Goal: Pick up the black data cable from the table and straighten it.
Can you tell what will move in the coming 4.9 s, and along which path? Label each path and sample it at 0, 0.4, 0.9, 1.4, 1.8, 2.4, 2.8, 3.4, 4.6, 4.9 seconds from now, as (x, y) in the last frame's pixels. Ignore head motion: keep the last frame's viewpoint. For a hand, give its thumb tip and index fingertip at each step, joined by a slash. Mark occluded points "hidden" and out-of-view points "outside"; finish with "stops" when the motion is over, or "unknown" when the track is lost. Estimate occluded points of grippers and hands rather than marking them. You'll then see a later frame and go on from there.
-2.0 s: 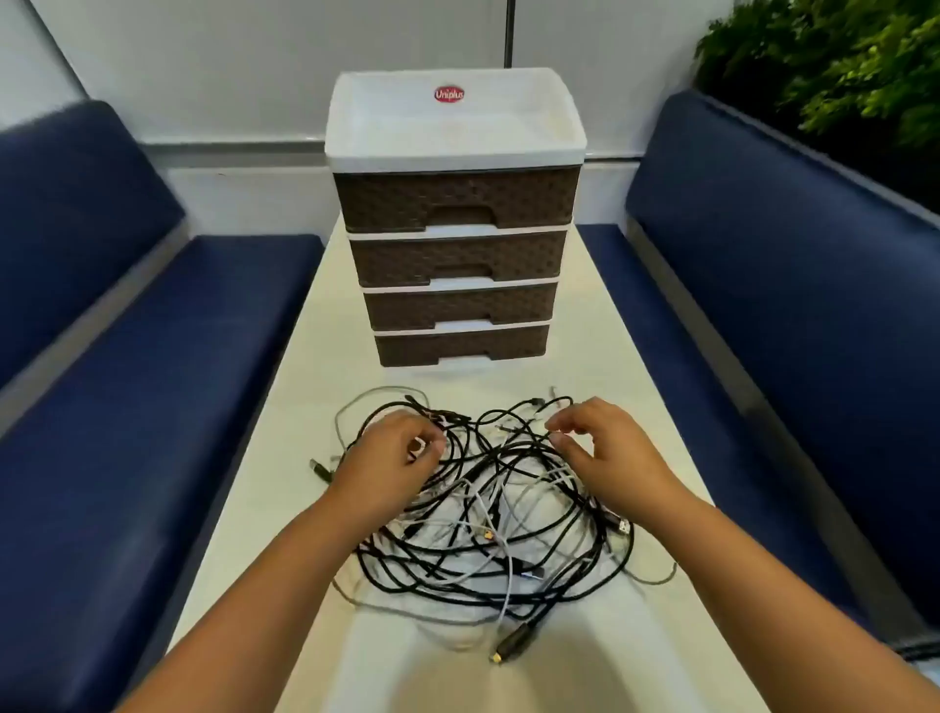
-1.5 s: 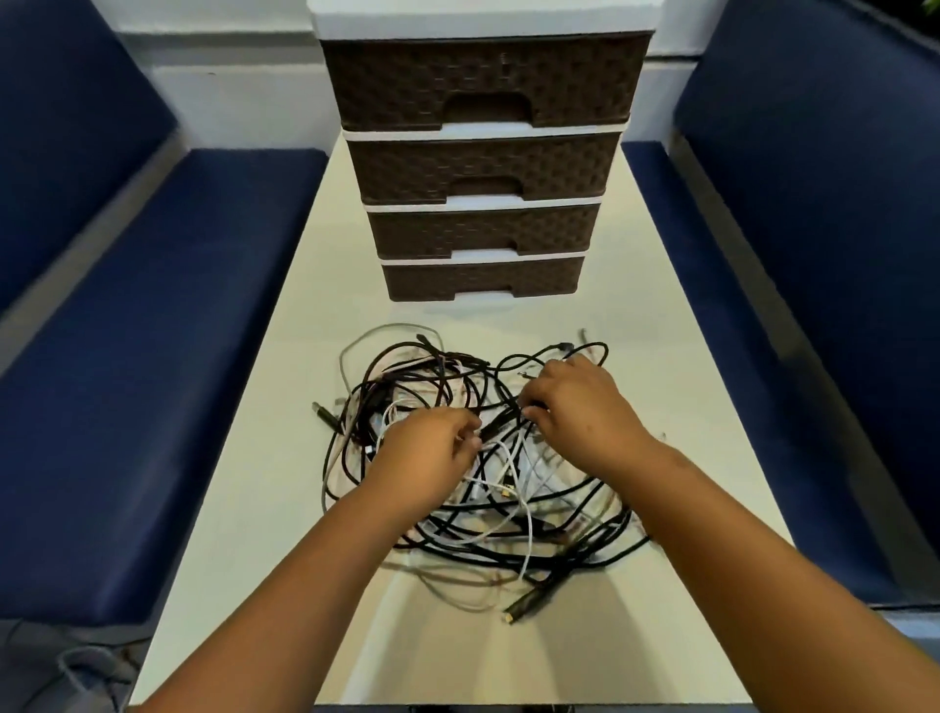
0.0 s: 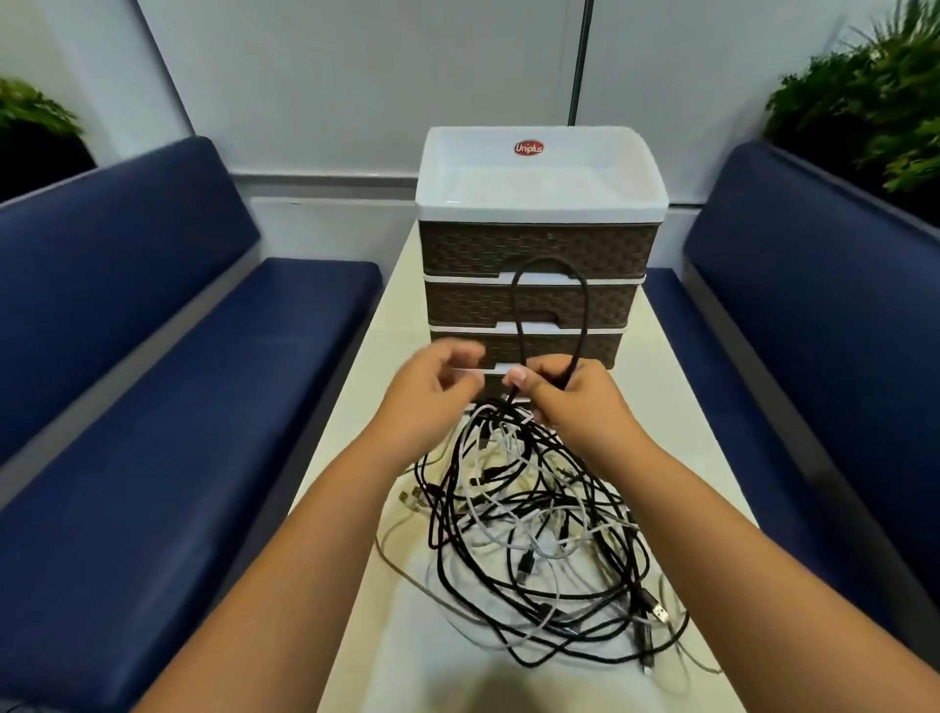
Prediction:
black USB data cable: (555, 260) (559, 281) (639, 209) (683, 237) (648, 297) (534, 376) (589, 220) (524, 257) (310, 539) (299, 471)
tangle of black and white cables: (536, 529) (530, 523) (527, 533) (536, 552) (540, 549) (531, 546) (531, 557) (531, 557) (494, 551) (492, 541)
left hand: (484, 373)/(485, 349) (436, 416)/(448, 418) (399, 433)/(413, 429) (445, 427)/(430, 384) (491, 448)/(504, 428) (432, 410)/(449, 424) (460, 379)/(469, 354) (418, 364)/(464, 392) (392, 417)/(421, 436) (383, 329)/(426, 354)
right hand: (512, 365)/(504, 382) (530, 376)/(521, 407) (615, 325)/(615, 361) (626, 309)/(620, 337) (620, 340)/(620, 362) (606, 417)/(586, 416) (633, 251)/(607, 245) (578, 319)/(566, 324) (464, 442)/(460, 431) (439, 416)/(440, 409)

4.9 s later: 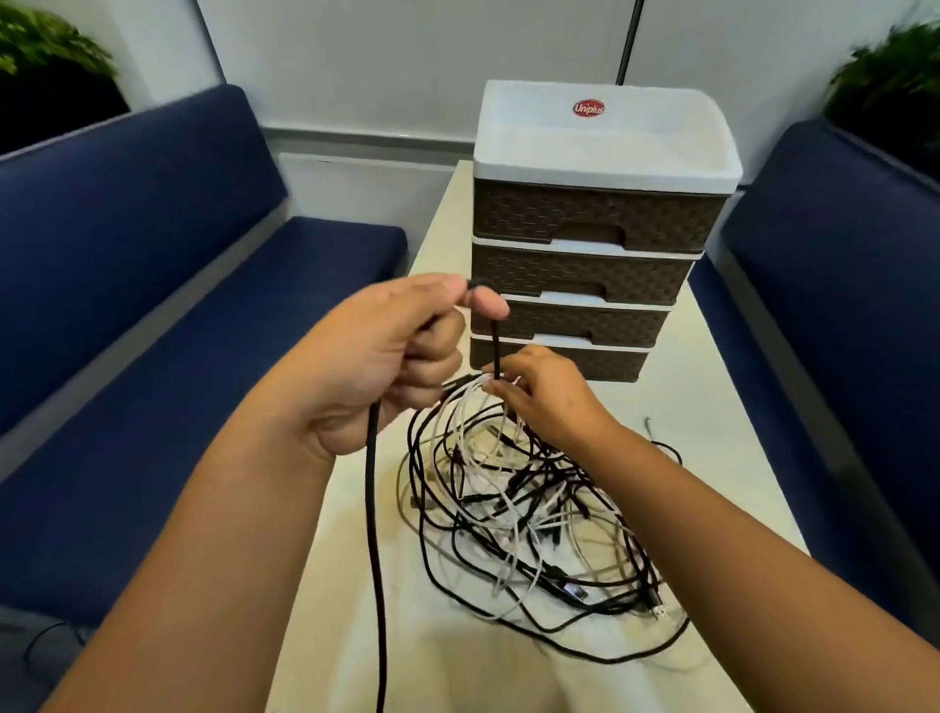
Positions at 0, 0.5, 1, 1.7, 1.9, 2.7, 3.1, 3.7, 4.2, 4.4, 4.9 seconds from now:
black USB data cable: (373, 419) (326, 351) (344, 368) outside outside outside (412, 634) (406, 561) (410, 561) (406, 553) (397, 550)
black multi-head charging cable: hidden hidden hidden hidden hidden hidden (489, 438) (500, 406) (480, 369) (476, 345) (498, 327)
tangle of black and white cables: (529, 507) (542, 513) (542, 513) (542, 513) (542, 513) (542, 513) (542, 513) (526, 496) (536, 496) (544, 490) (549, 494)
left hand: (460, 282)/(503, 311) (375, 195)/(426, 208) (417, 213)/(474, 236) (609, 661)/outside (615, 480)/(673, 513) (436, 459)/(472, 506) (427, 392)/(445, 406) (440, 367)/(460, 373) (420, 360)/(435, 366) (424, 350)/(424, 353) (488, 349)/(483, 364)
right hand: (484, 381)/(484, 374) (528, 335)/(531, 350) (489, 357)/(500, 376) (740, 395)/(699, 366) (735, 563)/(711, 502) (575, 609)/(575, 624) (547, 482)/(524, 468) (532, 428)/(543, 427) (552, 366)/(556, 366) (572, 324)/(572, 317) (619, 309)/(620, 302)

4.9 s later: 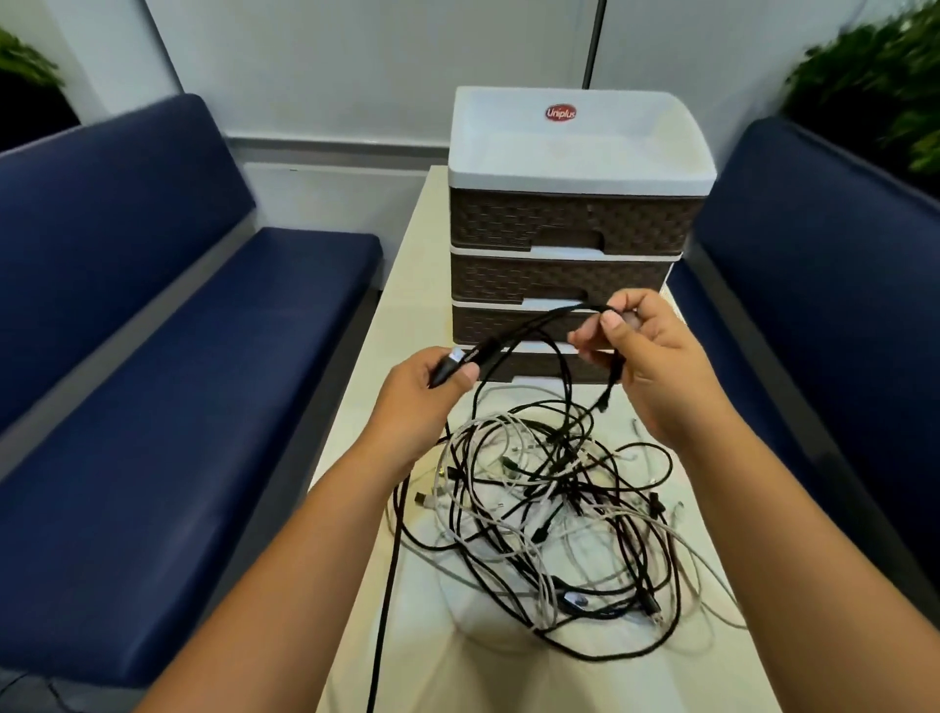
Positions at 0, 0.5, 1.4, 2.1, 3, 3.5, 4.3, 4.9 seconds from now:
black USB data cable: (391, 581) (405, 559) (396, 543) (419, 530) (491, 548) (551, 551) (562, 591) (577, 585)
black multi-head charging cable: (488, 350) (524, 266) (432, 283) (440, 462) (444, 402) (528, 380) (489, 431) (510, 384)
tangle of black and white cables: (546, 515) (516, 532) stops
left hand: (474, 363)/(470, 379) (489, 290)/(493, 306) (432, 321)/(445, 336) (423, 240)/(465, 243) (407, 196)/(443, 203) (465, 450)/(465, 470) (492, 280)/(494, 344) (509, 402)/(507, 431)
right hand: (605, 317)/(606, 311) (555, 306)/(560, 269) (639, 210)/(610, 181) (502, 281)/(489, 328) (461, 369)/(464, 424) (628, 148)/(601, 203) (497, 341)/(494, 341) (533, 261)/(530, 295)

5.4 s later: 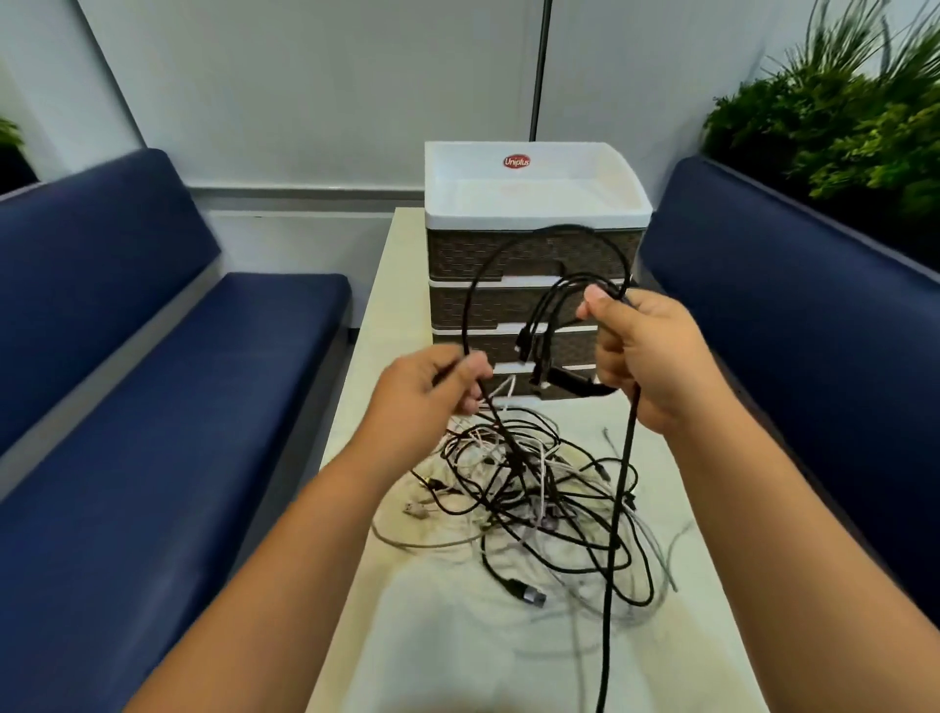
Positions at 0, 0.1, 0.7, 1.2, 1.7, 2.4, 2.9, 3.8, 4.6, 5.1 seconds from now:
black USB data cable: (613, 551) (614, 555) (599, 569) (577, 547) (584, 527) (619, 556) (597, 573) (584, 581) (575, 607) (579, 605)
black multi-head charging cable: (567, 381) (565, 395) (525, 430) (528, 391) (548, 361) (568, 420) (544, 426) (550, 451) (540, 482) (541, 463)
tangle of black and white cables: (529, 492) (527, 495) (525, 503) (523, 500) (513, 492) (509, 469) (510, 466) (515, 476) (501, 500) (499, 508)
left hand: (478, 356)/(492, 376) (472, 296)/(490, 318) (499, 113)/(517, 149) (510, 431)/(508, 433) (485, 383)/(490, 400) (489, 341)/(493, 346) (522, 356)/(524, 346) (510, 485)/(512, 475) (509, 469)/(512, 448) (499, 525)/(504, 513)
right hand: (590, 292)/(587, 314) (583, 309)/(580, 329) (494, 388)/(495, 379) (507, 315)/(520, 327) (551, 258)/(561, 268) (564, 330)/(577, 347) (506, 397)/(515, 402) (522, 391)/(523, 392) (518, 398)/(542, 418) (563, 372)/(557, 380)

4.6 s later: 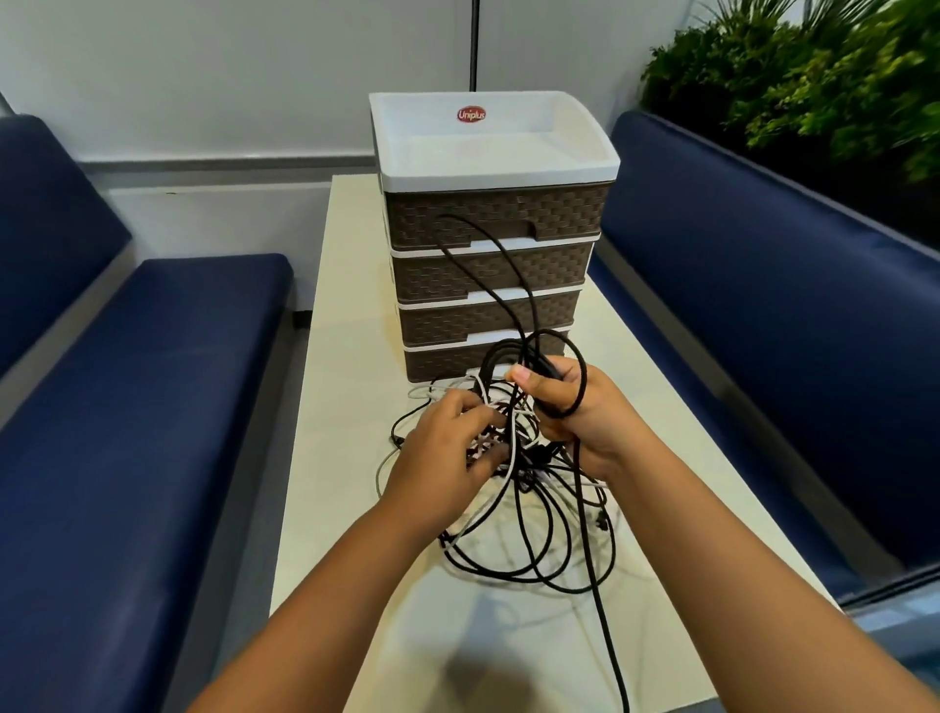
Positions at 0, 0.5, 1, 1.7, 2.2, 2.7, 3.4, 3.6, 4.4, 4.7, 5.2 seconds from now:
black USB data cable: (590, 573) (594, 570) (726, 627) outside outside outside outside outside (490, 567) (468, 542) (444, 529)
black multi-head charging cable: (540, 453) (538, 434) (680, 508) outside outside outside outside outside (510, 638) (477, 608) (459, 605)
black multi-head charging cable: hidden hidden hidden hidden hidden hidden hidden hidden (483, 415) (481, 416) (495, 331)
tangle of black and white cables: (507, 478) (500, 485) (542, 536) (542, 536) (542, 536) (542, 536) (542, 536) (542, 536) (542, 536) (542, 536) (501, 486)
left hand: (503, 443)/(503, 421) (496, 500)/(499, 488) (418, 358)/(516, 389) (650, 572)/(684, 598) outside (934, 564)/outside (719, 467)/(773, 483) (603, 434)/(653, 487) (445, 339)/(469, 363) (438, 327)/(458, 345) (425, 322)/(440, 342)
right hand: (508, 369)/(537, 387) (553, 338)/(547, 346) (627, 419)/(634, 430) (923, 484)/(901, 529) outside outside outside (689, 693)/(642, 711) (499, 410)/(492, 420) (496, 419)/(493, 413) (508, 331)/(505, 321)

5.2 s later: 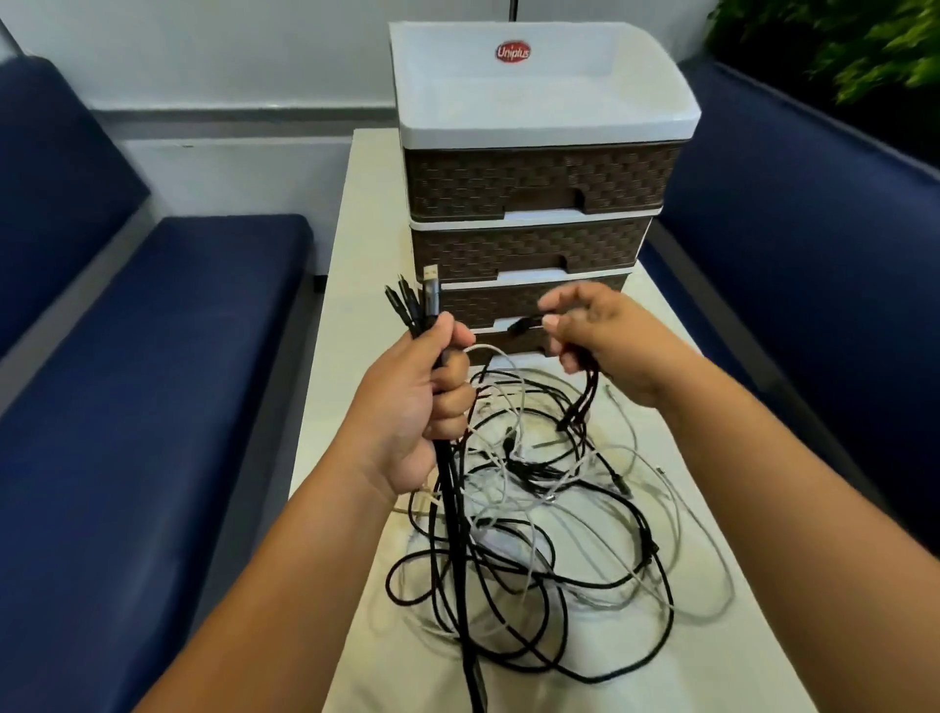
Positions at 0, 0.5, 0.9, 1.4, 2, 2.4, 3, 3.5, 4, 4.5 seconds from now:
black USB data cable: (458, 573) (491, 598) (537, 630) (626, 692) (573, 674) (529, 667) (441, 687) (464, 638) (441, 574) (420, 611)
black multi-head charging cable: (473, 676) (509, 677) outside outside outside outside outside outside (482, 645) (479, 666)
black multi-head charging cable: (529, 323) (681, 155) (793, 431) (614, 504) (577, 511) (531, 517) (559, 532) (540, 408) (519, 379) (570, 462)
tangle of black and white cables: (529, 515) (646, 602) (646, 602) (646, 602) (646, 602) (646, 602) (733, 661) (603, 569) (563, 510) (563, 510)
left hand: (446, 315)/(463, 341) (461, 320)/(489, 334) (497, 325)/(537, 338) (638, 369)/(616, 369) (529, 378)/(547, 392) (351, 288)/(403, 335) (565, 400)/(538, 373) (471, 218)/(481, 302) (457, 232)/(457, 244) (521, 374)/(527, 407)
right hand: (545, 324)/(542, 312) (737, 165)/(687, 118) (733, 285)/(740, 350) (582, 507)/(682, 571) (559, 539)/(630, 562) (520, 569)/(567, 608) (671, 251)/(643, 282) (503, 464)/(484, 442) (536, 272)/(531, 320) outside

